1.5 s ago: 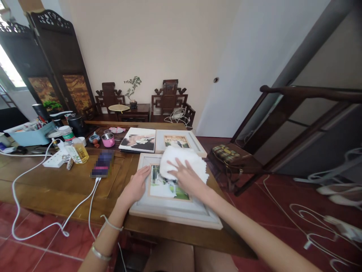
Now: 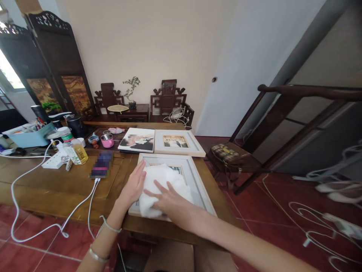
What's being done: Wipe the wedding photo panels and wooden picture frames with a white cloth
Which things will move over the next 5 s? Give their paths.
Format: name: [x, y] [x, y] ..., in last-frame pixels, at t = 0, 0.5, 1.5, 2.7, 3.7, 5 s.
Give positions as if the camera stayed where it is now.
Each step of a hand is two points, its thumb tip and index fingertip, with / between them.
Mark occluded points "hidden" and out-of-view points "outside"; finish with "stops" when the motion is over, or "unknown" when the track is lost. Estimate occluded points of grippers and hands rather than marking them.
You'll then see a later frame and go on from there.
white fluffy cloth: [164, 190] [167, 152] [203, 196] [190, 189] [186, 189] [185, 161]
left hand: [145, 172]/[147, 162] [143, 179]/[152, 170] stops
right hand: [170, 210]/[151, 209] [175, 166]/[157, 162] [212, 212]/[187, 211] [194, 211]/[172, 199] [193, 211]/[168, 202] [188, 175]/[170, 167]

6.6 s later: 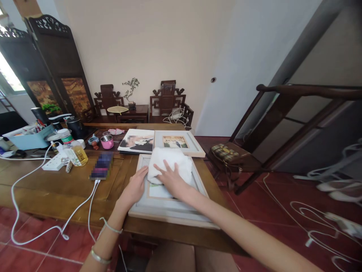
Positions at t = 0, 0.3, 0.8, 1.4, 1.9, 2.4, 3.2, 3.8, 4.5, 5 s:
white fluffy cloth: [170, 166] [173, 191] [164, 184] [170, 157] [187, 163] [206, 194] [190, 172] [191, 169] [196, 208] [185, 162]
right hand: [171, 183]/[155, 177] [183, 210]/[159, 208] [167, 207]/[149, 202] [172, 167]/[154, 162] [189, 166]/[174, 169] [210, 206]/[191, 210] [193, 186]/[175, 180] [194, 183]/[175, 174] [215, 236]/[178, 225] [189, 177]/[172, 170]

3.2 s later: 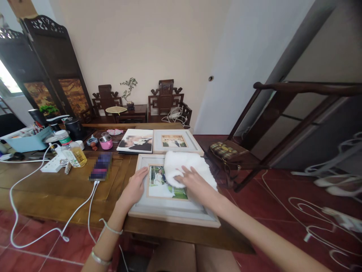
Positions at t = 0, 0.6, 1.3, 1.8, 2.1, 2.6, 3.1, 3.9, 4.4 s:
white fluffy cloth: [189, 171] [190, 167] [196, 206] [184, 161] [194, 197] [191, 160] [197, 200] [194, 192] [186, 160]
right hand: [193, 185]/[175, 180] [194, 182]/[175, 173] [215, 235]/[178, 224] [189, 175]/[171, 169] [209, 220]/[177, 215] [201, 174]/[178, 167] [210, 225]/[179, 219] [205, 213]/[176, 207] [189, 174]/[172, 165]

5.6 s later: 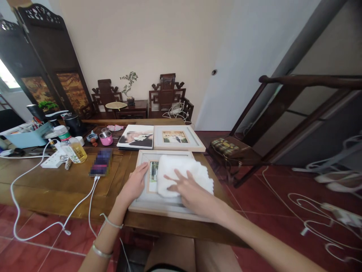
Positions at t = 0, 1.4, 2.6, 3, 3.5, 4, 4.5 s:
white fluffy cloth: [183, 177] [176, 161] [159, 155] [196, 159] [196, 147] [204, 202] [188, 156]
right hand: [190, 196]/[165, 190] [180, 175]/[160, 169] [164, 166]/[145, 164] [205, 172]/[182, 169] [204, 162]/[183, 157] [222, 232]/[187, 218] [191, 169]/[175, 163]

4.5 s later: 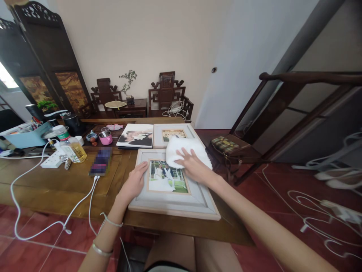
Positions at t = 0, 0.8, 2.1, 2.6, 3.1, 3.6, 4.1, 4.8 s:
white fluffy cloth: [187, 154] [186, 154] [188, 190] [182, 159] [180, 196] [171, 159] [174, 184] [161, 154]
right hand: [191, 168]/[174, 162] [188, 168]/[172, 160] [195, 212]/[168, 206] [182, 173]/[165, 167] [189, 221]/[164, 220] [171, 175]/[154, 169] [183, 205]/[162, 210] [165, 167]/[149, 162]

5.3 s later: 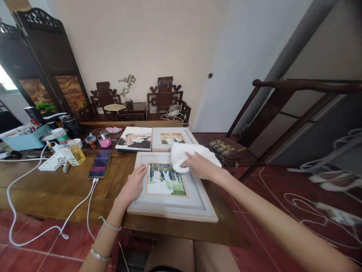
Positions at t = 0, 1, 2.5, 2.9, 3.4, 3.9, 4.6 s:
white fluffy cloth: [193, 158] [186, 157] [180, 193] [180, 157] [173, 204] [170, 162] [174, 165]
right hand: [197, 168]/[180, 168] [187, 168]/[171, 162] [192, 217]/[164, 209] [181, 171]/[164, 166] [193, 232]/[160, 227] [175, 173]/[156, 172] [179, 178]/[159, 173]

